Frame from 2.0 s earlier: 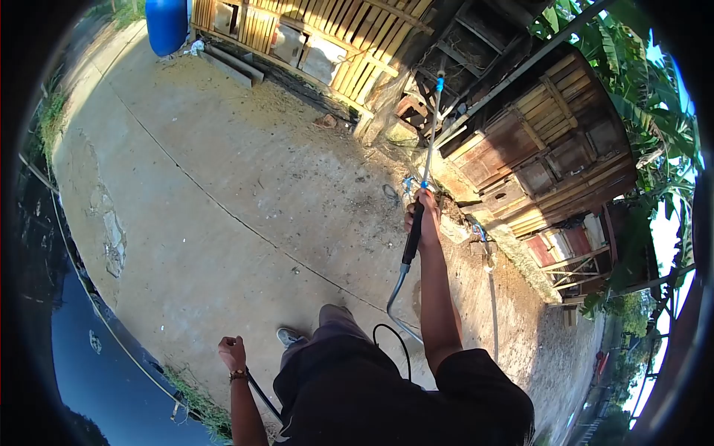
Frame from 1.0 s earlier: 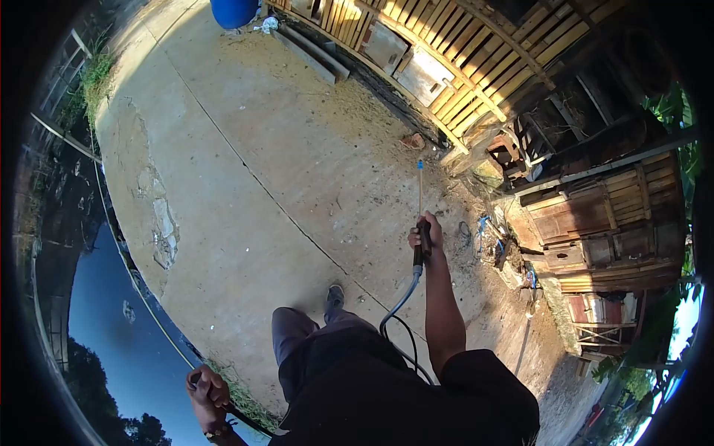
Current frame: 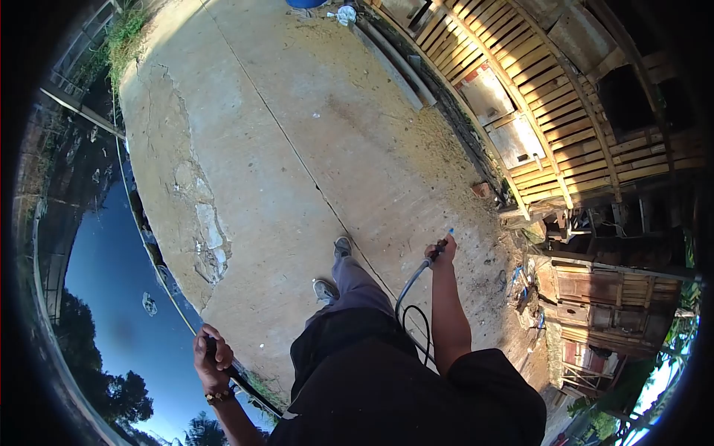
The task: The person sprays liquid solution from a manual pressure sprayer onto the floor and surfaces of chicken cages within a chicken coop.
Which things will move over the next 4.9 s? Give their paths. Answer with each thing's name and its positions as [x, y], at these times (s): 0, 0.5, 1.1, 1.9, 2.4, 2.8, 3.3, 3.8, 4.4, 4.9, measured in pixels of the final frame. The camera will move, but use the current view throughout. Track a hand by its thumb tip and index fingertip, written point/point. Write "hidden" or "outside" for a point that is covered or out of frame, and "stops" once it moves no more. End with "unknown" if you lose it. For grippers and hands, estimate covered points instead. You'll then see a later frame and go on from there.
sprayer wand with blue nozzle: [443, 242] [319, 79] [275, 8] outside outside outside outside outside outside outside
black sprayer pump lever: [236, 378] [196, 224] [162, 125] [141, 50] [148, 11] [149, 0] outside hidden outside outside
left hand: [200, 335]/[214, 338] [193, 168]/[192, 178] [166, 95]/[166, 103] [146, 38]/[145, 43] [152, 6]/[152, 9] outside outside unknown
right hand: [451, 234]/[441, 237] [347, 73]/[336, 77] [292, 1]/[280, 6] outside outside outside outside outside outside outside

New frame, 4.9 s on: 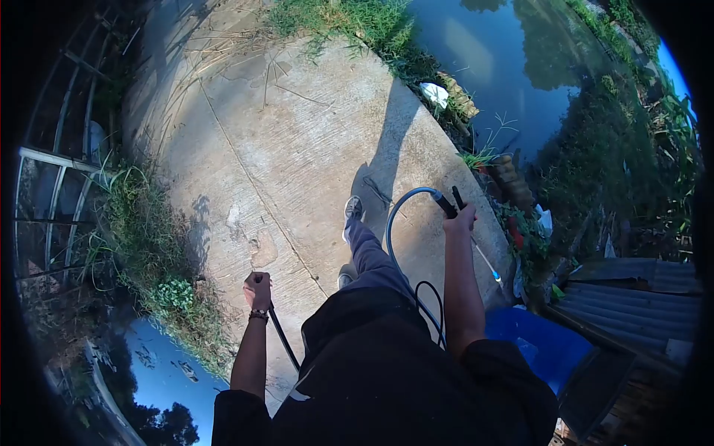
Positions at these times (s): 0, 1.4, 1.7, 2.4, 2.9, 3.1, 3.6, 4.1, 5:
sprayer wand with blue nozzle: [465, 230] outside [205, 16] [145, 45] [113, 66] [82, 62] [84, 64] [113, 41] [98, 24]
black sprayer pump lever: [278, 328] [209, 90] [188, 88] [130, 60] [133, 80] [119, 85] [107, 85] [82, 43] [103, 52]
left hand: [266, 274]/[267, 277] [209, 78]/[206, 83] [181, 82]/[187, 86] [122, 76]/[122, 80] [126, 91]/[127, 96] [114, 94]/[116, 99] [105, 92]/[105, 96] [81, 47]/[85, 45] [105, 51]/[105, 54]
right hand: [462, 199]/[459, 201] outside [208, 9]/[208, 12] [149, 43]/[150, 44] [119, 58]/[117, 60] [90, 52]/[87, 55] [92, 52]/[89, 56] [116, 38]/[116, 39] [102, 17]/[101, 19]

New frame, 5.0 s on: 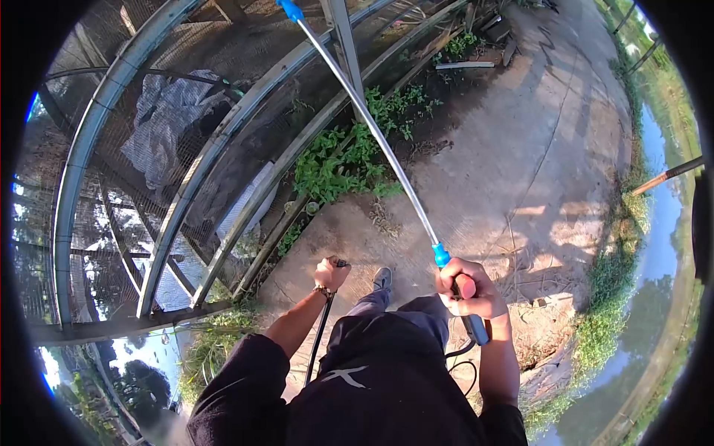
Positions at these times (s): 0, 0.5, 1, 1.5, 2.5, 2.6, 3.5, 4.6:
sprayer wand with blue nozzle: [428, 232] [537, 103] [560, 97] [567, 87] [584, 8] [580, 19] [593, 47] [582, 20]
black sprayer pump lever: [325, 314] [413, 206] [535, 89] [514, 82] [560, 28] [560, 26] [510, 86] [510, 86]
left hand: [348, 267]/[340, 268] [436, 169]/[434, 175] [539, 81]/[535, 84] [519, 70]/[512, 69] [559, 24]/[555, 23] [559, 23]/[555, 22] outside outside
right hand: [454, 308]/[448, 289] [560, 150]/[558, 138] [576, 121]/[572, 116] [575, 96]/[573, 94] [593, 20]/[592, 17] [588, 29]/[587, 27] [592, 48]/[592, 49] [583, 19]/[584, 22]

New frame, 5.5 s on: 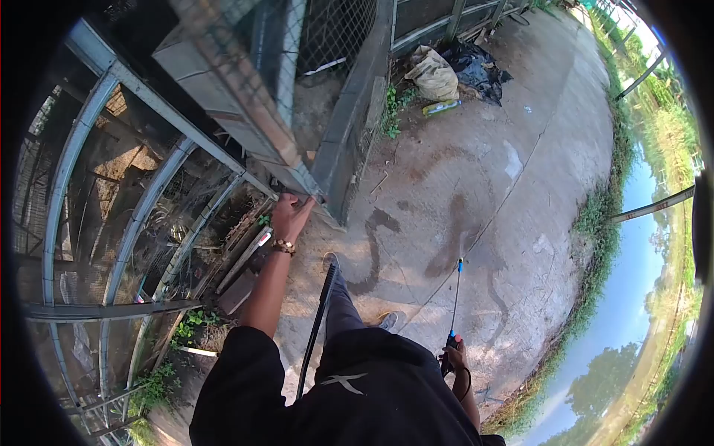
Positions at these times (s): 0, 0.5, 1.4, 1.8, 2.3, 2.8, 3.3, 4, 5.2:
sprayer wand with blue nozzle: [453, 323] [420, 330] [334, 120] [299, 76] [266, 67] [248, 67] [225, 56] [222, 14] hidden
black sprayer pump lever: [318, 318] [318, 318] [318, 318] [318, 318] [318, 318] [318, 318] [318, 318] [318, 318] [158, 65]
metal-framed wire mesh door: [312, 89] [496, 123] [418, 49] [418, 49] [418, 49] [418, 49] [415, 96] [340, 135] hidden
black shade net curtain: hidden [244, 45] [244, 45] [244, 45] [244, 45] [244, 45] [187, 32] [196, 12] [218, 5]
left hand: [313, 203]/[294, 195] [455, 245]/[465, 213] [253, 277]/[259, 285] [295, 233]/[298, 243] [326, 178]/[331, 192] [397, 98]/[405, 111] [404, 82]/[412, 97] [325, 89]/[333, 99] [154, 72]/[161, 69]
right hand: [445, 347]/[452, 340] [422, 353]/[427, 340] [345, 136]/[345, 133] [317, 75]/[313, 76] [275, 59]/[277, 62] [250, 56]/[251, 62] [226, 44]/[225, 51] [225, 1]/[224, 6] outside

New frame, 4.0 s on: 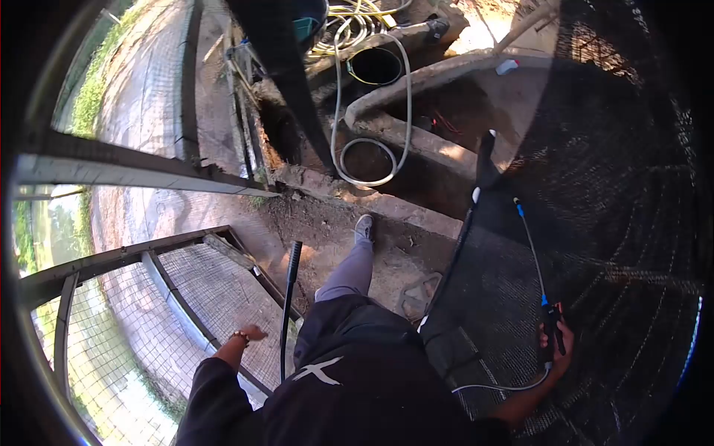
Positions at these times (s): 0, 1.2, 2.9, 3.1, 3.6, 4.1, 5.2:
sprayer wand with blue nozzle: [542, 293] hidden [585, 85] [616, 114] [608, 93] [622, 66] [614, 77]
black sprayer pump lever: [288, 299] [413, 179] [585, 80] [594, 100] [613, 127] [621, 148] [624, 162]
black shade net curtain: [580, 268] [589, 279] [562, 144] [591, 149] [595, 144] [609, 115] [613, 126]
left hand: [267, 335]/[259, 331] [530, 94]/[530, 110] [621, 115]/[618, 114] [622, 129]/[619, 127] [630, 148]/[628, 144] [633, 163]/[632, 158] [628, 173]/[629, 169]
right hand: [560, 322]/[557, 309] [624, 330]/[615, 326] [583, 82]/[585, 93] [623, 105]/[613, 115] [627, 86]/[610, 87] [629, 64]/[623, 68] [611, 64]/[615, 73]

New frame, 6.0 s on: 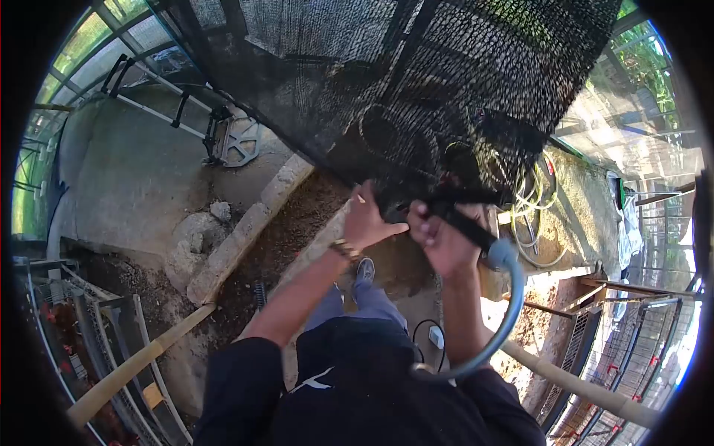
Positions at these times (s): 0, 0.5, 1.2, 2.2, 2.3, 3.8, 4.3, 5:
sprayer wand with blue nozzle: [430, 204] [456, 178] [425, 177] [503, 156] [526, 184] [447, 267] [470, 280] [406, 331]
black shade net curtain: [413, 89] [404, 92] [385, 80] [366, 13] [338, 3] [334, 88] [338, 94] [338, 94]
left hand: [394, 216]/[374, 183] [365, 192]/[363, 182] [401, 194]/[400, 183] [442, 109]/[451, 104] [404, 93]/[405, 85] [352, 205]/[352, 194] [312, 240]/[296, 247] [405, 354]/[407, 336]
right hand: [468, 202]/[436, 189] [479, 169]/[459, 174] [441, 162]/[419, 170] [530, 155]/[517, 144] [553, 193]/[540, 179] [448, 294]/[451, 270] [460, 323]/[461, 320] [440, 366]/[442, 362]

